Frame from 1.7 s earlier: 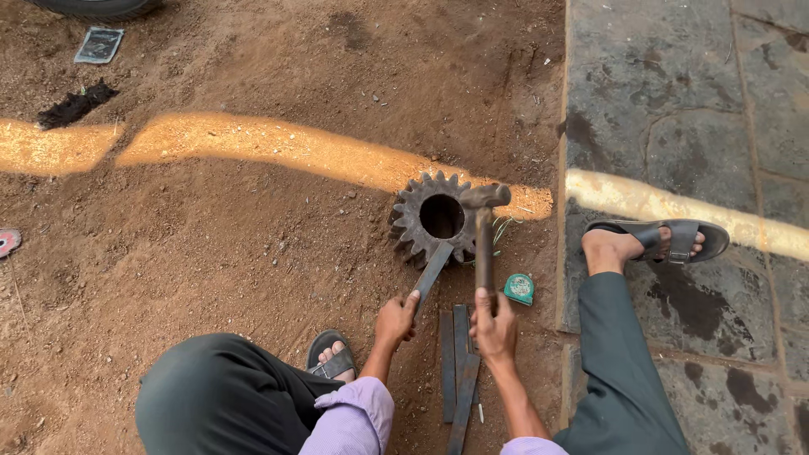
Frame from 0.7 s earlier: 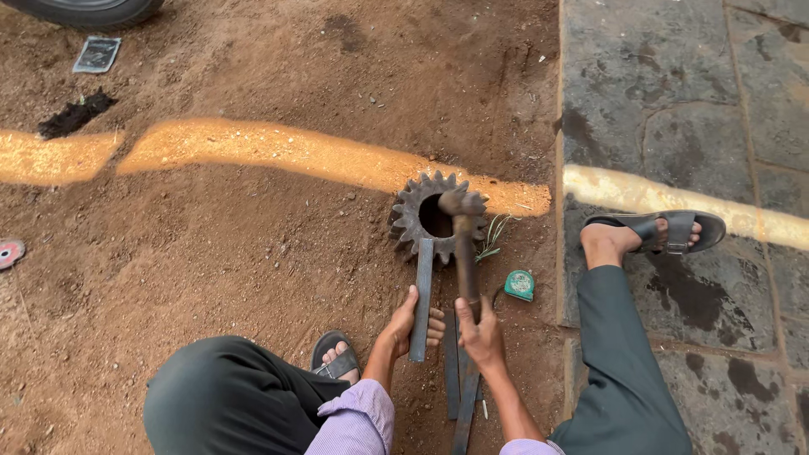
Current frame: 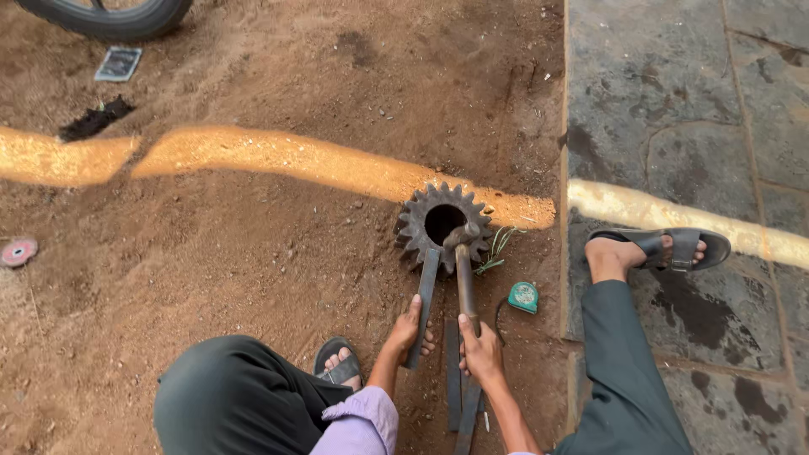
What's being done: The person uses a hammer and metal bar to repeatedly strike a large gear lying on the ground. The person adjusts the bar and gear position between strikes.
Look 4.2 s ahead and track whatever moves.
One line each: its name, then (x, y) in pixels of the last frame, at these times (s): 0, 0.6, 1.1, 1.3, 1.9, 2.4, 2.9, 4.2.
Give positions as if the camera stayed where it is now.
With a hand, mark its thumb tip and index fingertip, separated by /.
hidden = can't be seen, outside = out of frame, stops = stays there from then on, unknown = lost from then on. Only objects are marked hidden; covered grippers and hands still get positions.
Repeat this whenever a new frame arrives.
wooden-handled hammer: (464, 270) (476, 266) (477, 274) (477, 273) (478, 281) (482, 273) (709, 249) (542, 241)
flat steel bar: (423, 306) (449, 272) (449, 254) (452, 250) (472, 224) (459, 225) (470, 216) (473, 266)
left hand: (417, 287)/(431, 320) (437, 259)/(454, 287) (441, 286)/(438, 293) (442, 279)/(438, 286) (436, 229)/(470, 243) (447, 268)/(437, 256) (449, 253)/(446, 252) (427, 286)/(427, 283)
right hand: (460, 316)/(462, 333) (471, 316)/(476, 329) (458, 341)/(472, 332) (455, 333)/(472, 332) (454, 330)/(469, 335) (469, 313)/(472, 333) (676, 253)/(686, 244) (513, 304)/(518, 312)

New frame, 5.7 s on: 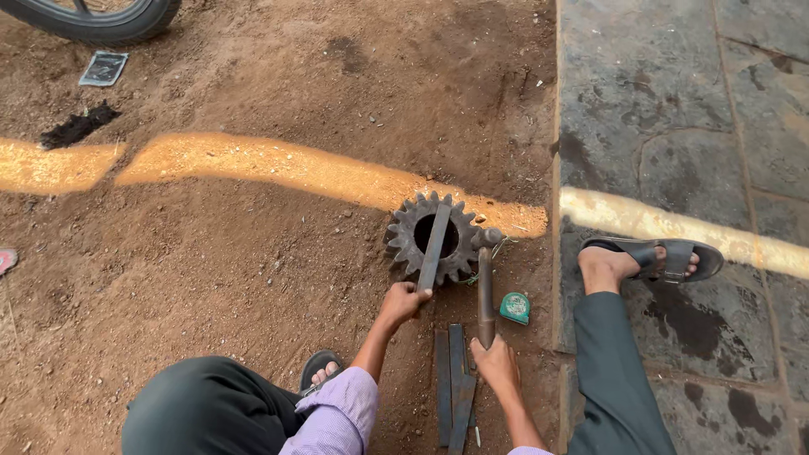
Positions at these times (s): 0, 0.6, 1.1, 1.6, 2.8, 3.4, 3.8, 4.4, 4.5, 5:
wooden-handled hammer: (485, 276) (473, 281) (510, 241) (497, 242) (756, 289) (671, 255) (478, 283) (481, 290) (480, 292) (479, 297)
flat steel bar: (434, 249) (455, 224) (449, 222) (449, 217) (444, 259) (440, 252) (414, 244) (466, 233) stops
left hand: (435, 284)/(427, 295) (430, 225)/(461, 254) (425, 270)/(424, 263) (427, 264)/(426, 260) (415, 302)/(412, 301) (402, 299)/(401, 296) (397, 287)/(389, 285) (439, 235)/(474, 269) (436, 232)/(475, 264) (435, 231)/(477, 261)
right hand: (474, 339)/(483, 344) (461, 342)/(471, 345) (497, 310)/(504, 316) (481, 281)/(496, 274) (585, 326)/(595, 337) (523, 297)/(535, 288) (478, 345)/(485, 344) (473, 347)/(477, 352) (472, 347)/(477, 355) (467, 347)/(472, 359)

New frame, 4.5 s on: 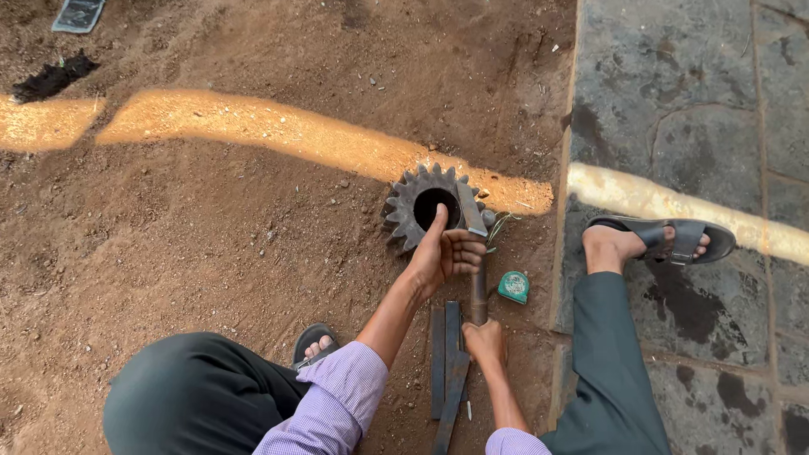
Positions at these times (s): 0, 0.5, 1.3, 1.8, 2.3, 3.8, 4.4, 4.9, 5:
wooden-handled hammer: (479, 270) (477, 275) (512, 224) (543, 220) (478, 259) (469, 262) (678, 247) (559, 248) (677, 249)
flat steel bar: (470, 209) (469, 208) (433, 226) (433, 225) (432, 225) (445, 223) (463, 224) (460, 225) (458, 229)
left hand: (436, 208)/(477, 244) (435, 207)/(478, 240) (397, 270)/(398, 267) (399, 272)/(401, 268) (422, 268)/(417, 275) (434, 260)/(431, 267) (452, 254)/(447, 278) (448, 251)/(443, 279) (445, 258)/(438, 285)
right hand: (468, 326)/(472, 334) (462, 326)/(467, 337) (483, 286)/(488, 291) (499, 246)/(512, 242) (460, 323)/(465, 330) (450, 318)/(456, 326) (558, 285)/(555, 288) (502, 301)/(499, 315) (554, 301)/(553, 308)

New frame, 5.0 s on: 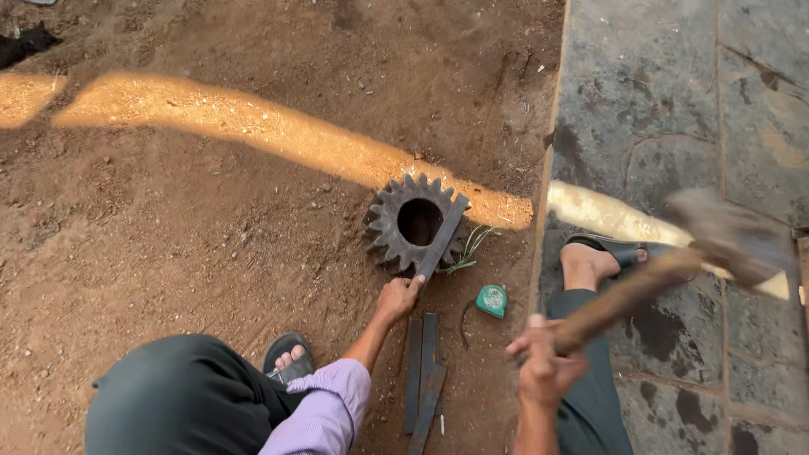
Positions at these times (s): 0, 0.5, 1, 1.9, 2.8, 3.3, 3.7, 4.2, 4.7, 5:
wooden-handled hammer: (657, 278) (508, 271) (487, 275) (470, 274) (460, 284) (460, 276) (581, 279) (494, 258) (464, 274) (456, 273)
flat steel bar: (440, 243) (433, 257) (426, 271) (424, 270) (449, 226) (430, 261) (432, 261) (427, 269) (426, 268) (436, 254)
left hand: (426, 272)/(417, 298) (418, 286)/(407, 310) (410, 300)/(395, 328) (406, 295)/(401, 323) (446, 244)/(462, 265) (412, 289)/(410, 315) (416, 280)/(411, 299) (404, 293)/(404, 317) (408, 293)/(404, 309) (433, 262)/(447, 280)
right hand: (536, 323)/(534, 330) (461, 330)/(466, 339) (460, 318)/(464, 328) (449, 342)/(453, 349) (428, 330)/(431, 341) (434, 324)/(438, 336) (536, 338)/(503, 329) (479, 324)/(463, 339) (458, 322)/(449, 344) (449, 322)/(438, 344)

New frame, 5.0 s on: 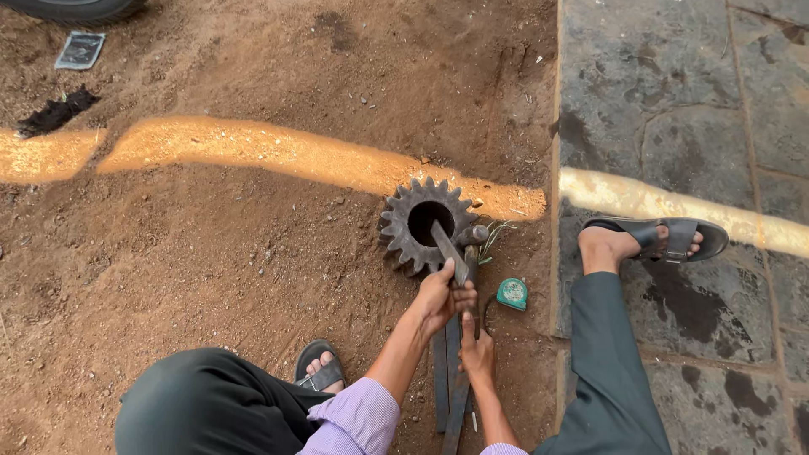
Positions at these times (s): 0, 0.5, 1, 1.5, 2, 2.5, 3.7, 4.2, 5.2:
wooden-handled hammer: (471, 268) (473, 271) (480, 274) (470, 273) (516, 240) (476, 255) (472, 266) (478, 264) (478, 268)
flat steel bar: (449, 252) (463, 241) (466, 239) (457, 247) (443, 265) (437, 275) (477, 212) (467, 246) (443, 240)
left hand: (446, 259)/(462, 275) (456, 250)/(468, 265) (462, 249)/(476, 268) (451, 264)/(464, 302) (430, 291)/(423, 315) (420, 304)/(414, 329) (476, 238)/(463, 224) (458, 257)/(471, 269) (425, 265)/(428, 280)
right hand: (469, 317)/(462, 339) (470, 318)/(464, 348) (469, 320)/(462, 348) (474, 318)/(464, 337) (505, 302)/(491, 311) (476, 312)/(470, 329) (471, 311)/(461, 337) stops

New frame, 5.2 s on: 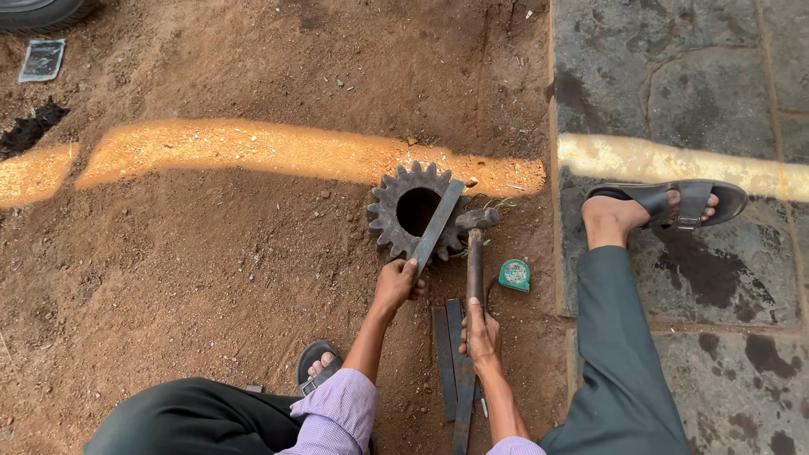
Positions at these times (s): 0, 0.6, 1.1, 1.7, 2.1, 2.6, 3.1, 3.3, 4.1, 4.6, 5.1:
wooden-handled hammer: (475, 254) (460, 245) (456, 243) (466, 248) (471, 253) (470, 249) (549, 219) (461, 244) (481, 253) stops
flat steel bar: (435, 227) (430, 231) (422, 241) (443, 218) (449, 214) (440, 220) (428, 240) (428, 242) (460, 212) (465, 210) (466, 207)
left hand: (418, 256)/(423, 271) (417, 260)/(413, 284) (410, 272)/(403, 302) (435, 234)/(456, 247) (446, 222)/(465, 236) (427, 244)/(446, 253) (415, 272)/(414, 301) (416, 274)/(415, 302) (452, 233)/(479, 237) (462, 231)/(475, 241) (466, 232)/(477, 243)
right hand: (474, 300)/(465, 323) (470, 292)/(472, 300) (467, 289)/(470, 300) (462, 298)/(463, 322) (460, 300)/(460, 325) (468, 297)/(465, 319) (507, 288)/(494, 291) (466, 291)/(472, 306) (462, 302)/(462, 321) (465, 301)/(464, 325) (466, 302)/(467, 329)

